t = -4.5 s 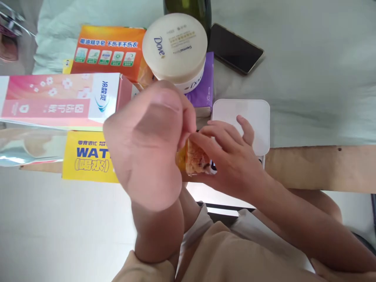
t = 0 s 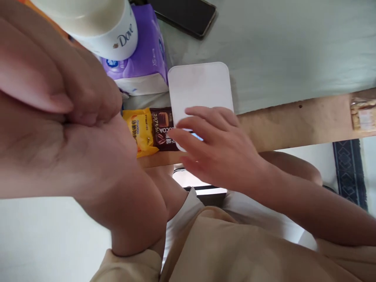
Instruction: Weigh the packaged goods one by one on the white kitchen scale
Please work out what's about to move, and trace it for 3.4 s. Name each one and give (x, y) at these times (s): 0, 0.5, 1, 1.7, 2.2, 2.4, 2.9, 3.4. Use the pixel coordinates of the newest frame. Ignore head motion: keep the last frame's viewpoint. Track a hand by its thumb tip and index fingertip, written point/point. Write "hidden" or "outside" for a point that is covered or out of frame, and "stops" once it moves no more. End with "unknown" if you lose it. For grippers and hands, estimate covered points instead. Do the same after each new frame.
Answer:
brown cocoa biscuit packet: (164, 129) (163, 135) (172, 121) (214, 96) (206, 99) stops
right hand: (189, 145)/(175, 135) (158, 145)/(140, 118) (165, 139)/(146, 92) (208, 119)/(206, 89) (214, 115)/(207, 93) (232, 105)/(224, 87) (239, 109)/(229, 100) (223, 114)/(218, 94)

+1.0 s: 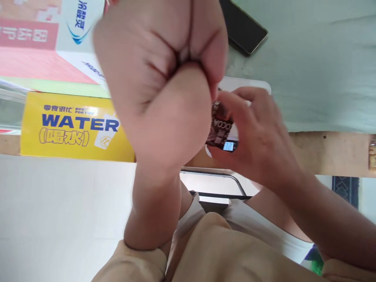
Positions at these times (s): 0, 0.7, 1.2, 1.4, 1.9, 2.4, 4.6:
brown cocoa biscuit packet: (220, 125) (257, 110) (246, 110) (246, 110) (246, 110) (247, 111) hidden
right hand: (209, 141)/(214, 95) (248, 130)/(256, 103) (256, 128)/(257, 106) (281, 123)/(278, 105) (283, 127)/(277, 118) (262, 128)/(261, 109) (289, 197)/(284, 178)

